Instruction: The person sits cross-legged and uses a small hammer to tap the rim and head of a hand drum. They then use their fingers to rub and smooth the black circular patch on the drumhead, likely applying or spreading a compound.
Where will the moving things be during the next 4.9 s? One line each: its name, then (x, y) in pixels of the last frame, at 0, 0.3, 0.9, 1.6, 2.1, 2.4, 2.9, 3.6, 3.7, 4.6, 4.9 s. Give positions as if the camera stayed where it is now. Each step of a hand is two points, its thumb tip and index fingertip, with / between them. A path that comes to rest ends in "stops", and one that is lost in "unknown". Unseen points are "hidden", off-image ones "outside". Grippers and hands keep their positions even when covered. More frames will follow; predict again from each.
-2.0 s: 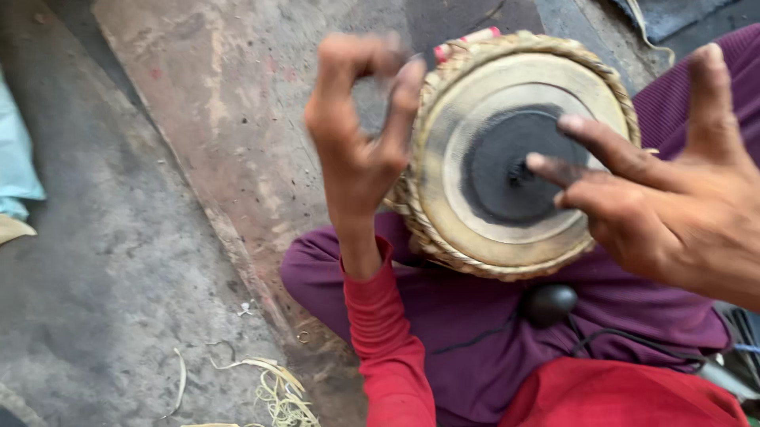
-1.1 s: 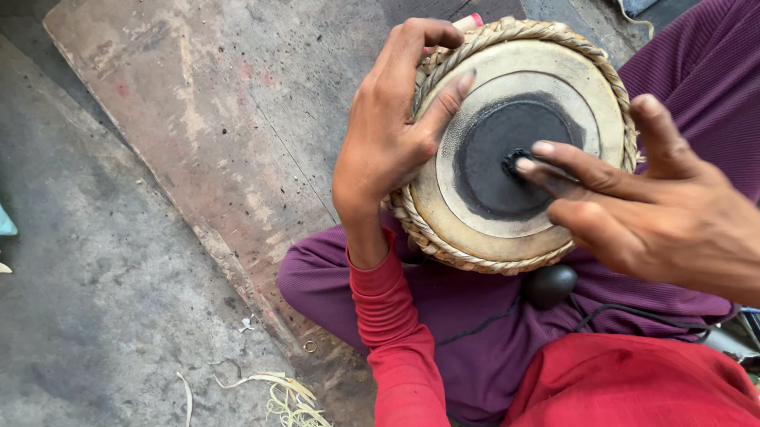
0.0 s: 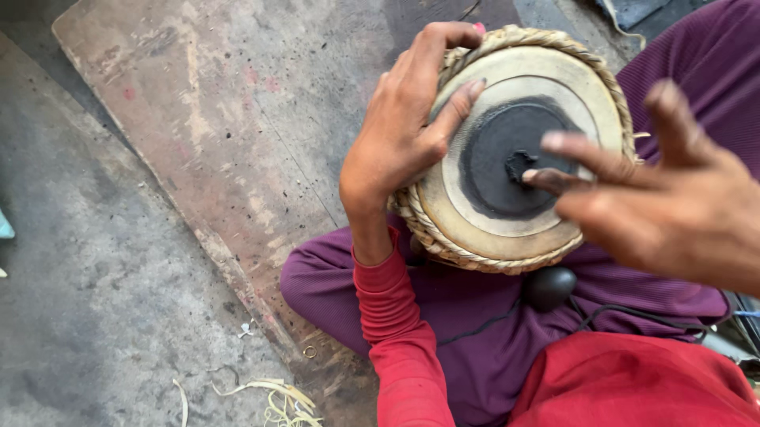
left hand: (477, 87)/(467, 45) (480, 86)/(472, 39) (474, 84)/(461, 47) (478, 84)/(464, 41) (472, 79)/(459, 40) (472, 78)/(459, 40) (473, 79)/(459, 42) (464, 83)/(446, 51) (464, 83)/(446, 52) (468, 77)/(449, 51) (471, 77)/(452, 48)
right hand: (581, 195)/(564, 190) (572, 204)/(540, 182) (572, 190)/(532, 163) (563, 197)/(529, 174) (556, 198)/(522, 176) (555, 189)/(523, 172) (561, 196)/(520, 176) (559, 205)/(523, 176) (561, 203)/(528, 175) (550, 192)/(539, 172) (582, 180)/(540, 159)

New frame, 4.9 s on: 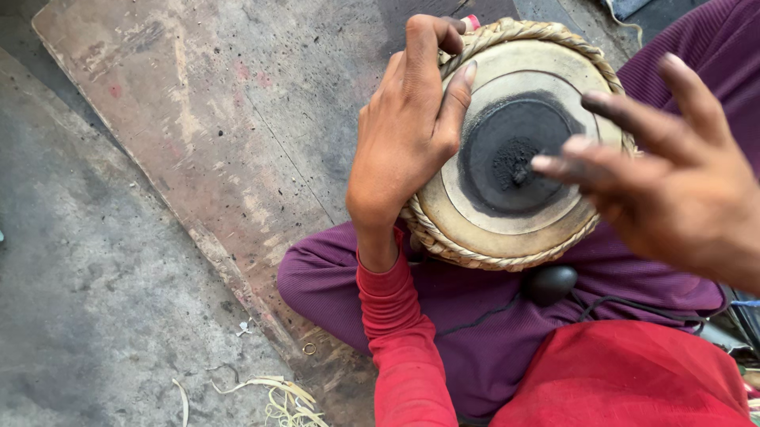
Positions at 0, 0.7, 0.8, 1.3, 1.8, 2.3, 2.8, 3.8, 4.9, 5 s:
left hand: (468, 69)/(448, 40) (468, 73)/(449, 43) (470, 75)/(451, 43) (466, 79)/(450, 45) (471, 78)/(452, 46) (471, 80)/(448, 40) (472, 78)/(450, 41) (468, 92)/(449, 47) stops
right hand: (579, 172)/(538, 152) (561, 204)/(523, 185) (558, 206)/(518, 186) (554, 199)/(513, 182) (555, 204)/(519, 187) (559, 208)/(525, 190) (554, 209)/(531, 179) (556, 196)/(526, 163) (546, 212)/(521, 191) (546, 199)/(520, 171)

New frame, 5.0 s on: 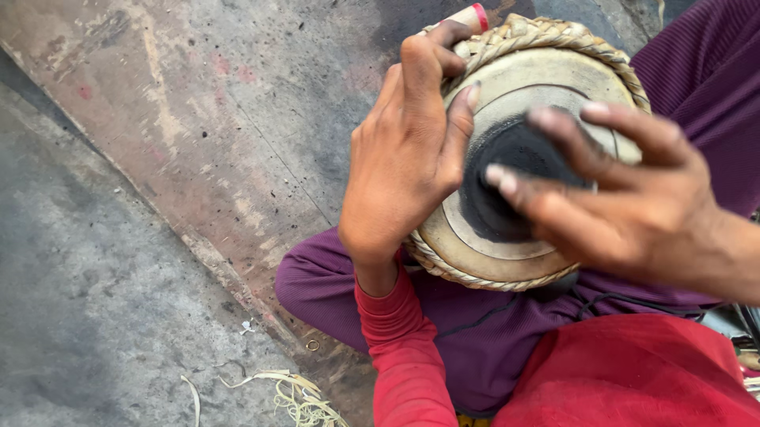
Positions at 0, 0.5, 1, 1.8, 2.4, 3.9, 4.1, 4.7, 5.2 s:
left hand: (469, 93)/(447, 40) (463, 93)/(446, 41) (463, 93)/(443, 43) (465, 95)/(445, 35) (460, 90)/(438, 36) (459, 80)/(451, 51) (456, 83)/(448, 48) (454, 82)/(446, 53) (459, 79)/(451, 50)
right hand: (554, 209)/(527, 180) (546, 230)/(518, 209) (548, 227)/(528, 204) (537, 246)/(517, 222) (602, 176)/(621, 142) (566, 186)/(535, 156) (572, 199)/(543, 168) (552, 194)/(516, 171) (548, 214)/(517, 190)

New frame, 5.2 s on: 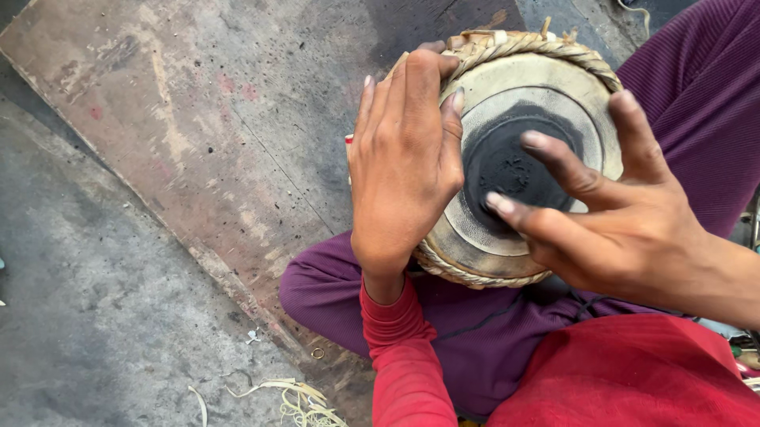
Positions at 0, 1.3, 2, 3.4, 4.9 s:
right hand: (539, 221)/(508, 199) (536, 230)/(517, 206) (533, 222)/(518, 204) (531, 235)/(515, 214) (534, 231)/(516, 216)

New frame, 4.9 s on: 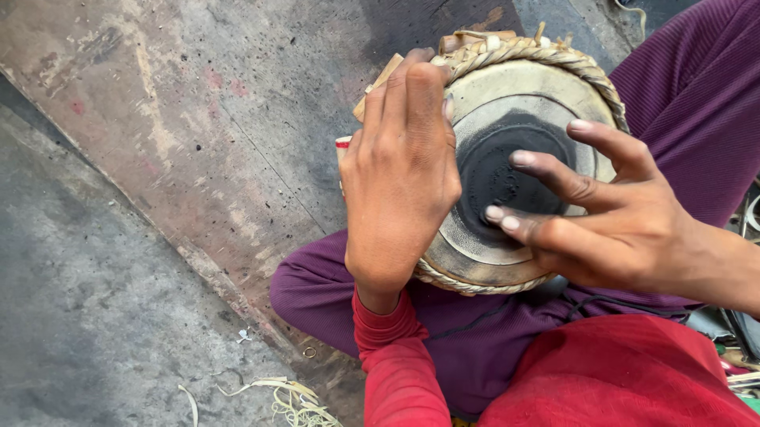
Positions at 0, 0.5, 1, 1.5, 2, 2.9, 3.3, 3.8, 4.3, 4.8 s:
tabla hand drum with braided rim: (512, 167) (512, 169) (503, 148) (511, 156) stops
left hand: (441, 111)/(435, 82) (440, 115)/(436, 78) (385, 155)/(361, 125) (445, 89)/(418, 45) (439, 89)/(415, 51) stops
right hand: (526, 236)/(508, 221) (552, 204)/(542, 184) (603, 115)/(612, 73) (555, 200)/(531, 171) (555, 182)/(530, 159) (553, 211)/(528, 200) (558, 203)/(531, 180) (557, 179)/(524, 159) (555, 198)/(517, 176) (560, 211)/(532, 202)

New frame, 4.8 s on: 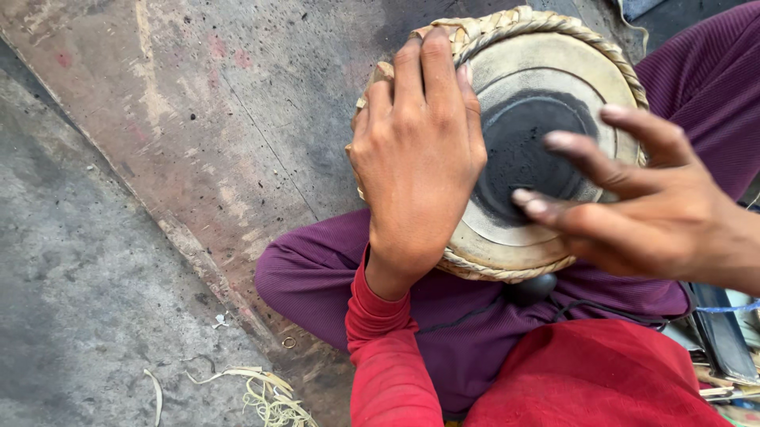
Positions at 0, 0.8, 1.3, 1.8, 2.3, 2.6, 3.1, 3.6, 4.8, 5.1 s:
left hand: (460, 76)/(435, 36) (459, 75)/(431, 36) (462, 77)/(432, 36) (459, 77)/(431, 37) (451, 84)/(429, 43) (452, 82)/(434, 46) (448, 77)/(432, 43) (448, 76)/(429, 43) (429, 90)/(397, 78) (455, 55)/outside
right hand: (565, 213)/(538, 202) (558, 189)/(531, 161) (549, 230)/(535, 209) (556, 219)/(542, 190) (560, 183)/(544, 153) (550, 214)/(529, 200) (552, 201)/(540, 180) (536, 176)/(522, 156) (568, 150)/(584, 101) (567, 157)/(551, 103)

